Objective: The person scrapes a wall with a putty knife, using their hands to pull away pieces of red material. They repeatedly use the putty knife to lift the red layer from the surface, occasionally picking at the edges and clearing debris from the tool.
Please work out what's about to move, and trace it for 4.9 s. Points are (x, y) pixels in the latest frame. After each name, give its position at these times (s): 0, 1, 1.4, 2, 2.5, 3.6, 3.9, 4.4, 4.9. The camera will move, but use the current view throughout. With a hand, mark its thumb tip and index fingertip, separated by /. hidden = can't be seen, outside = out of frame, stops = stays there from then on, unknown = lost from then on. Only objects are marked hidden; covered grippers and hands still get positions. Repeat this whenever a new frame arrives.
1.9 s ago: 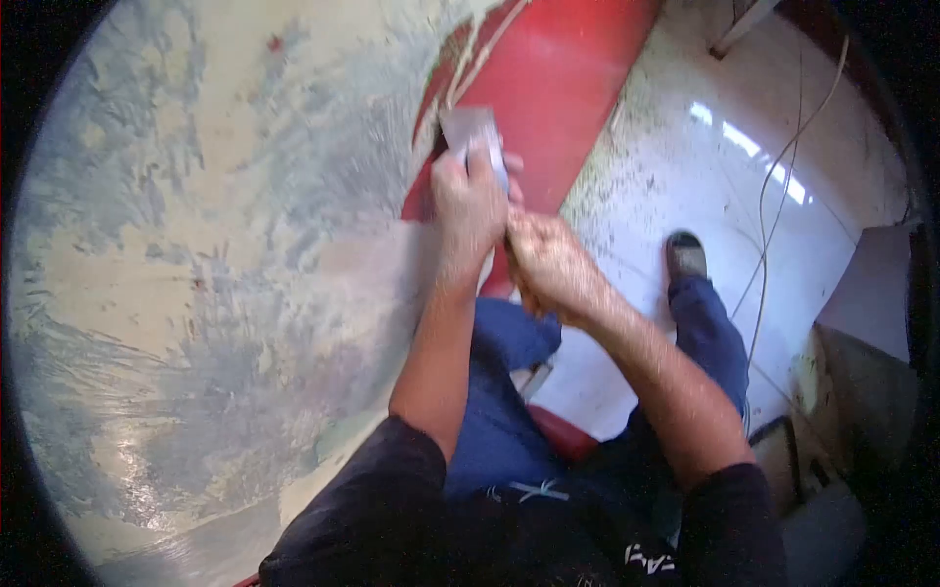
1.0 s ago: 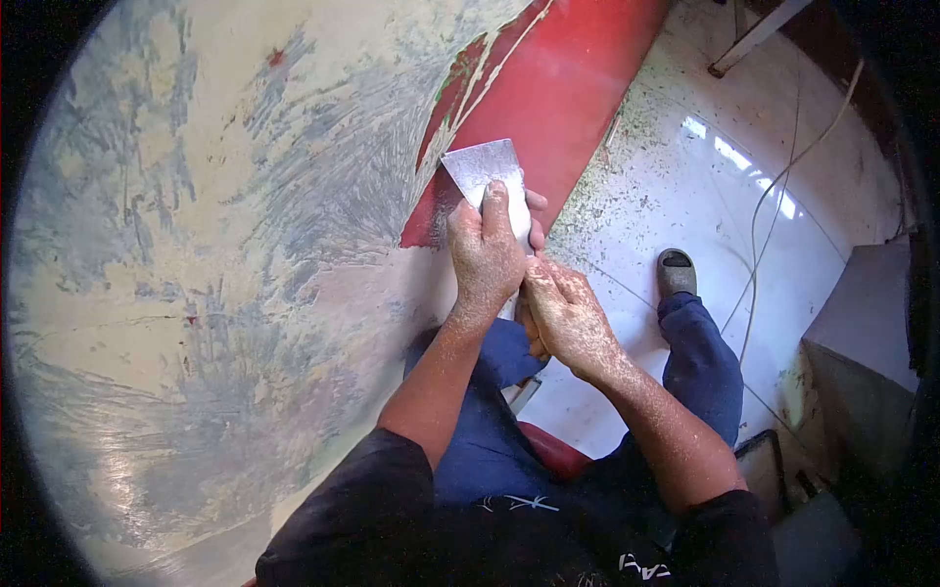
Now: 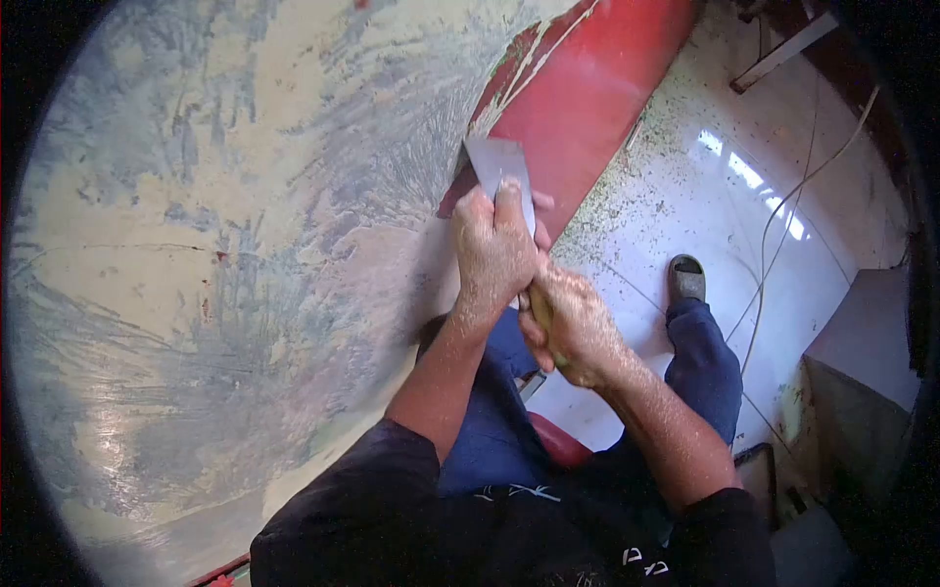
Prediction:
metal putty knife with yellow handle: (505, 175) (532, 159) (527, 163) (536, 138) (560, 135) (518, 172) (515, 170) (513, 166) (519, 154)
left hand: (510, 180)/(543, 205) (522, 160)/(556, 187) (521, 157)/(551, 182) (527, 129)/(557, 156) (553, 126)/(588, 153) (510, 160)/(547, 186) (508, 173)/(540, 198) (510, 169)/(545, 193) (517, 160)/(547, 185)
right hand: (535, 261)/(521, 303) (550, 242)/(535, 279) (555, 239)/(537, 285) (558, 203)/(543, 248) (587, 210)/(572, 256) (546, 247)/(527, 296) (542, 247)/(525, 297) (541, 247)/(526, 297) (546, 235)/(532, 284)

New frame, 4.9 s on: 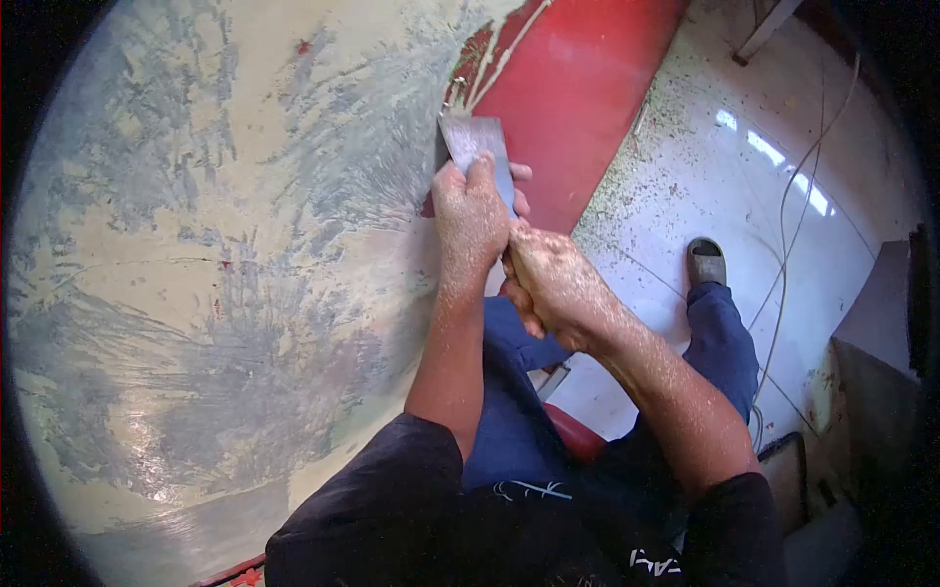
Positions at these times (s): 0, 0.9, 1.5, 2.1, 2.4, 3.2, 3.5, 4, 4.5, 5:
metal putty knife with yellow handle: (485, 150) (493, 142) (495, 122) (512, 83) (595, 115) (681, 184) (593, 129) (473, 85) (477, 70) (567, 57)
left hand: (485, 155)/(520, 176) (493, 144)/(527, 164) (486, 125)/(522, 148) (506, 86)/(528, 104) (528, 111)/(569, 142) (674, 326)/(672, 318) (685, 315)/(684, 303) (672, 338)/(671, 325) (663, 313)/(667, 308) (668, 330)/(675, 304)
right hand: (516, 224)/(509, 272) (528, 216)/(519, 264) (520, 191)/(515, 246) (534, 157)/(525, 202) (611, 175)/(598, 219) (698, 243)/(697, 193) (607, 196)/(606, 148) (515, 156)/(501, 87) (521, 142)/(499, 70) (571, 107)/(563, 70)

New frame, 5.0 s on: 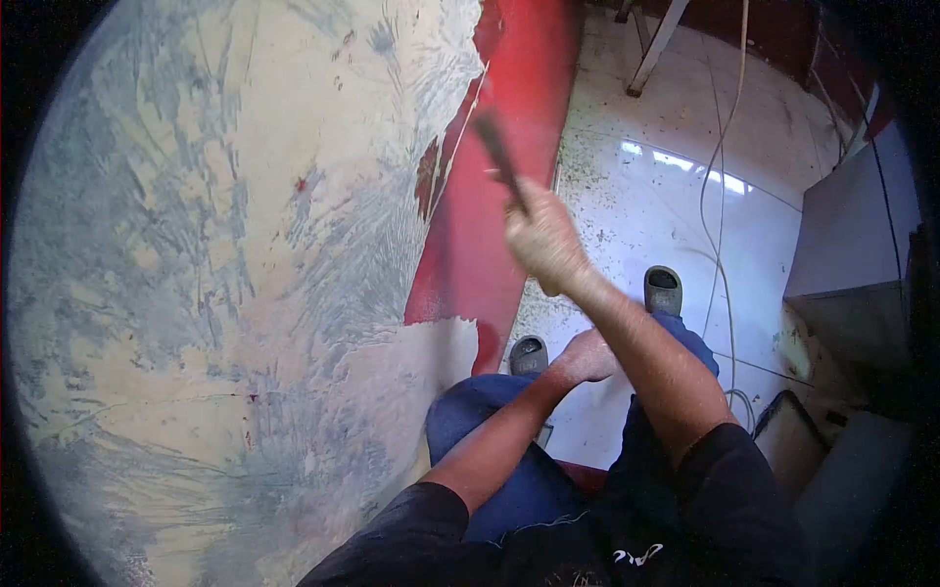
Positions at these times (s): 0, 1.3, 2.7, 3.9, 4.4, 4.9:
metal putty knife with yellow handle: (502, 158) (586, 272) (486, 275) (430, 297) (439, 267) (444, 272)
left hand: (633, 359)/(632, 336) (550, 243)/(581, 253) (634, 328)/(618, 313) (620, 318)/(607, 301) (627, 339)/(617, 324) (627, 342)/(617, 326)
right hand: (513, 203)/(500, 171) (618, 293)/(617, 288) (530, 298)/(497, 254) (450, 317)/(430, 241) (456, 292)/(434, 214) (470, 292)/(437, 226)

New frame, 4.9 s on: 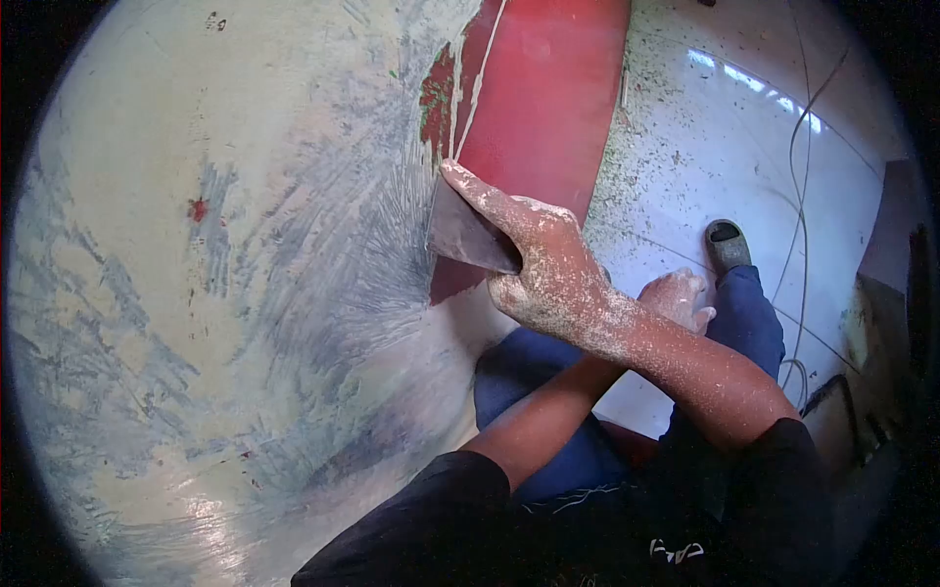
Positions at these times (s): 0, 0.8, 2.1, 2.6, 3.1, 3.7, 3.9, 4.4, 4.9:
metal putty knife with yellow handle: (479, 242) (475, 237) (650, 212) (700, 215) (668, 200) (519, 260) (487, 250) (459, 238) (467, 229)
left hand: (707, 317)/(697, 292) (703, 311)/(693, 287) (593, 174)/(622, 174) (633, 177)/(646, 187) (571, 155)/(620, 156) (494, 249)/(528, 187) (526, 237)/(506, 188) (479, 231)/(500, 249) (503, 209)/(518, 242)
right hand: (517, 268)/(464, 174) (506, 259)/(459, 166) (647, 262)/(630, 259) (709, 272)/(685, 258) (686, 270)/(671, 243) (597, 339)/(593, 297) (575, 339)/(568, 295) (552, 350)/(539, 297) (585, 335)/(569, 294)

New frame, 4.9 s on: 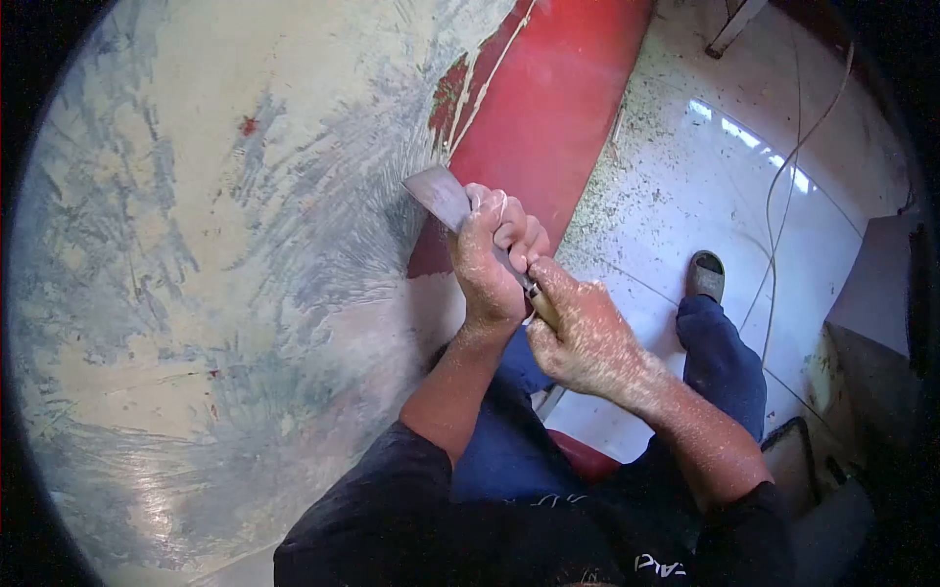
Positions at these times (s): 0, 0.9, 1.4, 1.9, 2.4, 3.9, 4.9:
metal putty knife with yellow handle: (452, 207) (448, 180) (450, 156) (453, 125) (457, 112) (462, 205) (450, 196)
left hand: (487, 190)/(494, 222) (482, 183)/(485, 206) (486, 158)/(487, 192) (489, 121)/(486, 159) (493, 109)/(497, 139) (508, 205)/(493, 217) (482, 188)/(486, 223)
right hand: (544, 320)/(533, 281) (528, 302)/(523, 262) (528, 285)/(521, 245) (532, 253)/(526, 213) (532, 235)/(537, 207) (534, 315)/(533, 280) (507, 323)/(511, 280)

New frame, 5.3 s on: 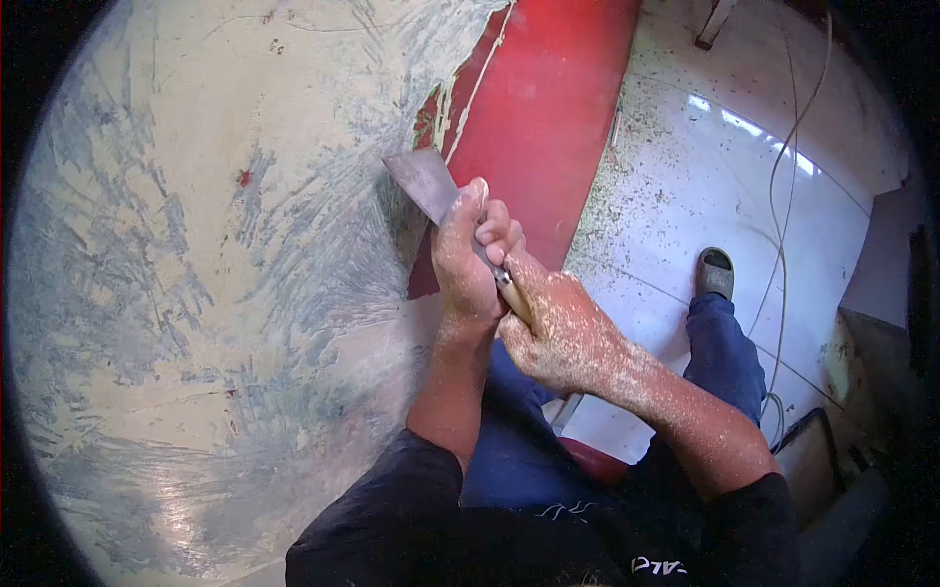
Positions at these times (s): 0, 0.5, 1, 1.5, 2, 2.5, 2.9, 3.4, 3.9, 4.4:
metal putty knife with yellow handle: (436, 195) (445, 172) (451, 151) (453, 151) (466, 192) (564, 183) (612, 217) (633, 208) (664, 220) (641, 229)
left hand: (460, 183)/(472, 221) (465, 154)/(478, 195) (469, 135)/(483, 176) (473, 131)/(486, 173) (488, 177)/(502, 209) (463, 192)/(508, 176) (547, 191)/(556, 192) (574, 187)/(570, 211) (611, 199)/(591, 189) (603, 185)/(620, 196)
right hand: (515, 311)/(502, 258) (522, 290)/(505, 242) (535, 278)/(515, 230) (548, 268)/(536, 234) (553, 293)/(542, 241) (600, 248)/(596, 244) (651, 278)/(640, 277) (674, 260)/(668, 258) (703, 264)/(701, 254) (676, 283)/(669, 252)

